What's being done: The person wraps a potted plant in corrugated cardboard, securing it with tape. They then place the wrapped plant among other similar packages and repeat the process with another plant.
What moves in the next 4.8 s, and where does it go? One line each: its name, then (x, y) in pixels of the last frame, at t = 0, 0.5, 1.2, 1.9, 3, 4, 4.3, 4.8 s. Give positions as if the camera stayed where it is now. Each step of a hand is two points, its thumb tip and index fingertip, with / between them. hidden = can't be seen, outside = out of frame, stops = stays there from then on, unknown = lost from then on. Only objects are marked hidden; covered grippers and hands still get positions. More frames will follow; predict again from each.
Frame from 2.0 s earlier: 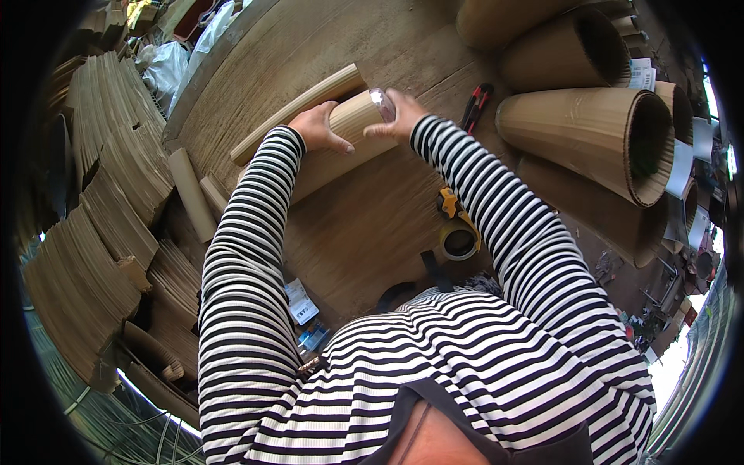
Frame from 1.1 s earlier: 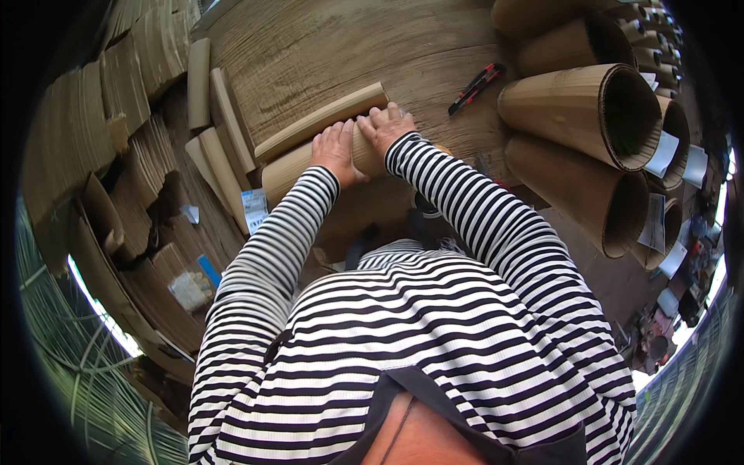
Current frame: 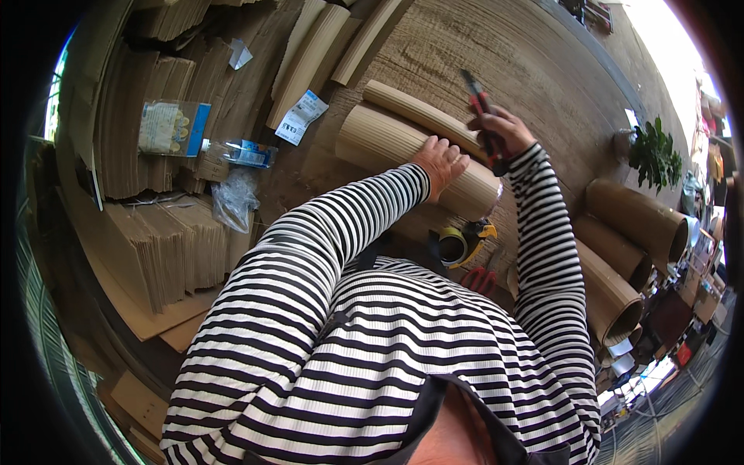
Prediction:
potted plant wrapped in corrugated cardboard: (418, 160) (411, 172) (412, 171) (414, 169) (411, 171) (386, 166) (388, 177) (383, 185)
curled corrugated cardboard strip: (427, 117) (427, 117) (427, 117) (442, 118) (423, 38) stops
red and black utility knife: (484, 119) (402, 120) (442, 144) (532, 191) stops
left hand: (438, 191)/(463, 156) (451, 197)/(459, 183) (441, 199)/(459, 181) (439, 196)/(457, 178) (448, 191)/(452, 164) (416, 176)/(441, 159) (411, 194)/(434, 168) (405, 207)/(433, 182)
right hand: (484, 117)/(473, 113) (408, 126)/(399, 106) (448, 155)/(430, 137) (505, 165)/(514, 131) (452, 223)/(473, 172) (427, 192)/(429, 170) (447, 239)/(482, 224) (465, 246)/(477, 233)

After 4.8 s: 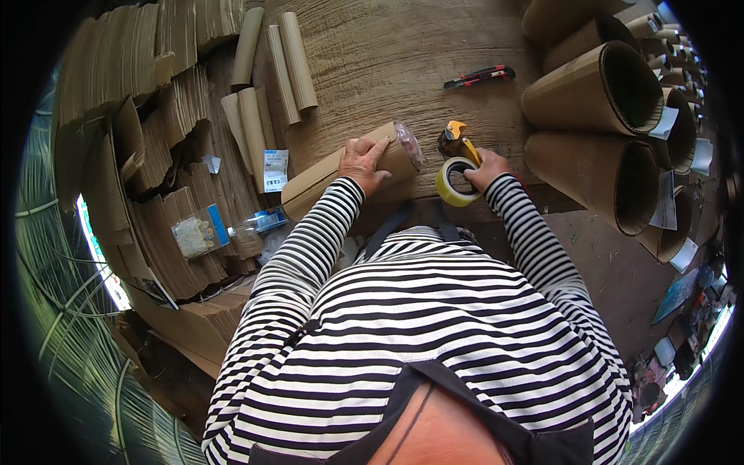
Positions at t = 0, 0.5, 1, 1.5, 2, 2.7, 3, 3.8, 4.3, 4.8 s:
potted plant wrapped in corrugated cardboard: (352, 172) (349, 174) (350, 178) (354, 173) (348, 174) (367, 157) (347, 137) (340, 110) (325, 89) (325, 81)
yellow tape dispenser with tape roll: (459, 163) (418, 129) (412, 131) (426, 115) (420, 165) (428, 186) (409, 154) (403, 129) (387, 103) (384, 90)
left hand: (386, 175)/(387, 140) (399, 174)/(400, 141) (403, 171)/(405, 144) (405, 173)/(402, 134) (404, 167)/(400, 120) (391, 152)/(390, 105) (372, 125)/(371, 91) (364, 101)/(362, 65) (364, 91)/(350, 43) (349, 75)/(352, 34)
right hand: (464, 171)/(471, 153) (425, 143)/(432, 105) (415, 142)/(426, 106) (424, 133)/(436, 93) (425, 193)/(433, 151) (431, 213)/(435, 179) (413, 180)/(416, 144) (409, 158)/(410, 125) (393, 135)/(398, 98) (394, 114)/(393, 85)

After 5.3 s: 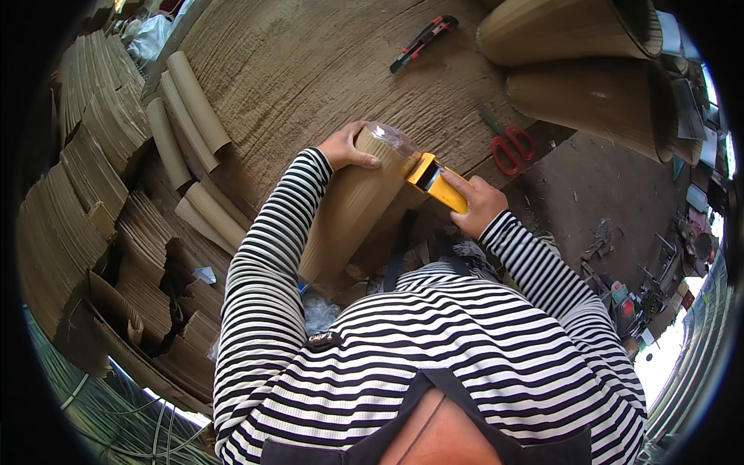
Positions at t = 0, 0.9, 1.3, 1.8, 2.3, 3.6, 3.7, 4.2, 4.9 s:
potted plant wrapped in corrugated cardboard: (351, 200) (322, 168) (274, 151) (276, 145) (314, 177) (287, 136) (292, 136) (266, 122) (254, 107)
yellow tape dispenser with tape roll: (437, 184) (420, 156) (327, 116) (367, 124) (406, 159) (332, 95) (332, 94) (340, 92) (357, 102)
left hand: (369, 159)/(367, 123) (340, 145)/(307, 100) (315, 127)/(271, 88) (294, 121)/(258, 82) (338, 138)/(337, 103) (309, 107)/(276, 63) (318, 101)/(271, 63) (281, 89)/(260, 55) (274, 87)/(250, 44)
right hand: (452, 209)/(439, 169) (440, 183)/(424, 145) (354, 143)/(339, 104) (394, 144)/(372, 111) (428, 181)/(408, 145) (351, 124)/(342, 82) (368, 124)/(352, 80) (364, 115)/(348, 79) (380, 125)/(360, 86)

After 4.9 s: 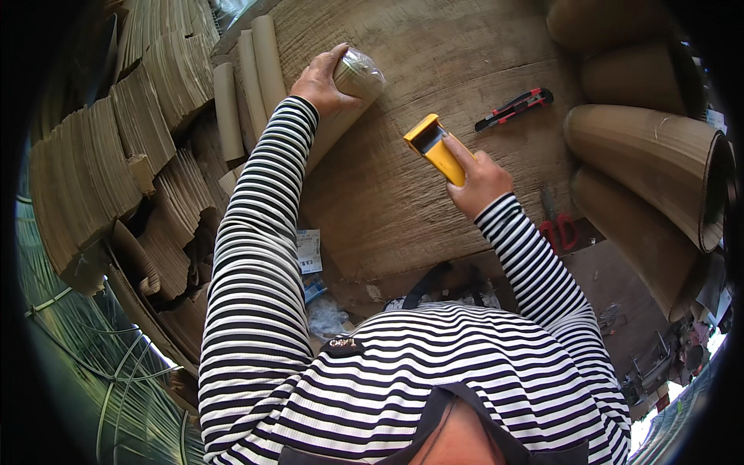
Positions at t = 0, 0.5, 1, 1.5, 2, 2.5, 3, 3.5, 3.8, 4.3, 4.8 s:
potted plant wrapped in corrugated cardboard: (330, 114) (320, 119) (367, 167) (392, 188) (401, 178) (406, 152) (402, 219) (399, 236) (403, 225) (409, 218) (410, 209)
yellow tape dispenser with tape roll: (435, 149) (399, 117) (527, 241) (481, 214) (510, 183) (475, 266) (480, 281) (499, 239) (517, 209) (493, 305) (439, 291)
left hand: (356, 100)/(342, 46) (339, 80)/(326, 39) (425, 181)/(433, 116) (430, 222)/(438, 160) (449, 206)/(459, 145) (463, 164)/(470, 111) (452, 237)/(451, 189) (438, 256)/(419, 204) (454, 250)/(460, 195) (459, 227)/(460, 169) (459, 184)/(446, 124)
right hand: (449, 179)/(443, 134) (415, 140)/(405, 106) (530, 261)/(545, 225) (507, 229)/(491, 211) (520, 195)/(518, 162) (477, 271)/(482, 241) (490, 284)/(477, 257) (521, 248)/(501, 225) (529, 218)/(515, 191) (495, 313)/(498, 286) (444, 299)/(440, 268)

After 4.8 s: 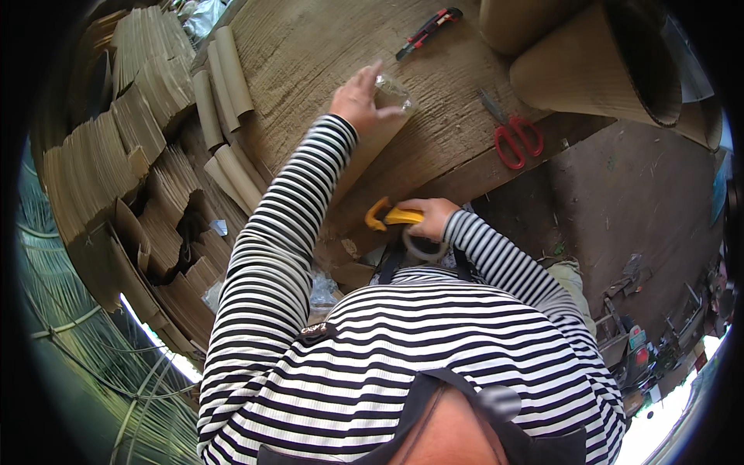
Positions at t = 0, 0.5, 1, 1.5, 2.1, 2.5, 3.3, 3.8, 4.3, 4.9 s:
potted plant wrapped in corrugated cardboard: (355, 142) (352, 136) (316, 144) (365, 154) (370, 197) (370, 216) (354, 207) (391, 192) (365, 209) (338, 216)
yellow tape dispenser with tape roll: (405, 224) (464, 159) (483, 114) (483, 92) (462, 84) (441, 147) (455, 187) (440, 196) (366, 200) (349, 205)
left hand: (395, 109)/(370, 62) (297, 184)/(284, 174) (308, 181)/(286, 163) (357, 172)/(309, 115) (341, 157)/(340, 142) (362, 234)/(373, 213) (315, 217)/(304, 200) (365, 240)/(362, 234) (350, 273)/(334, 247) (326, 270)/(300, 236)
right hand: (409, 231)/(402, 202) (463, 172)/(471, 138) (489, 136)/(503, 86) (491, 111)/(506, 68) (472, 110)/(480, 52) (463, 185)/(448, 110) (489, 216)/(453, 162) (476, 216)/(433, 163) (388, 200)/(347, 170) (369, 207)/(327, 186)

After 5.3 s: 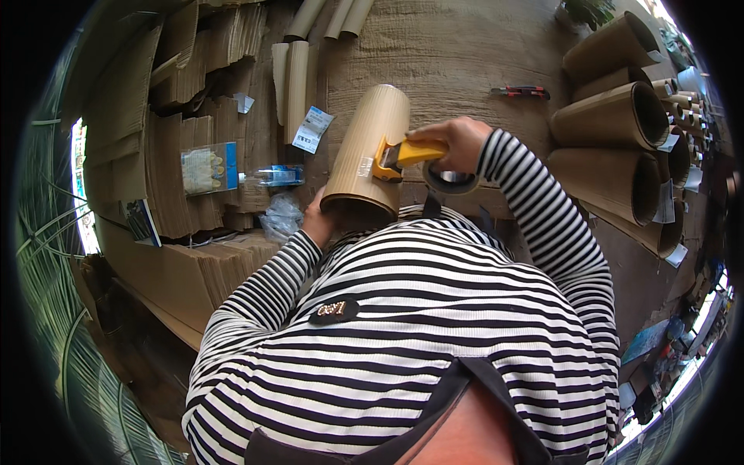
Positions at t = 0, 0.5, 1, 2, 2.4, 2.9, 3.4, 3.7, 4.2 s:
potted plant wrapped in corrugated cardboard: (369, 155) (360, 163) (346, 144) (478, 192) (511, 283) (485, 318) (469, 276) (469, 284) (474, 304)
yellow tape dispenser with tape roll: (418, 160) (425, 183) (471, 147) (481, 143) stops
left hand: (341, 203)/(333, 178) (338, 219)/(322, 185) (334, 184)/(331, 173) (367, 113)/(396, 116) (483, 177)/(501, 202) (493, 198)/(512, 221) (461, 184)/(487, 193) (462, 176)/(485, 207) (470, 185)/(487, 216)
right hand: (439, 171)/(415, 139) (443, 190)/(415, 166) (475, 157)/(485, 132) (579, 254)/(562, 220) (531, 430)/(606, 372) (424, 461)/(566, 451) (402, 428)/(587, 405) (417, 429)/(577, 408) (418, 431)/(558, 417)

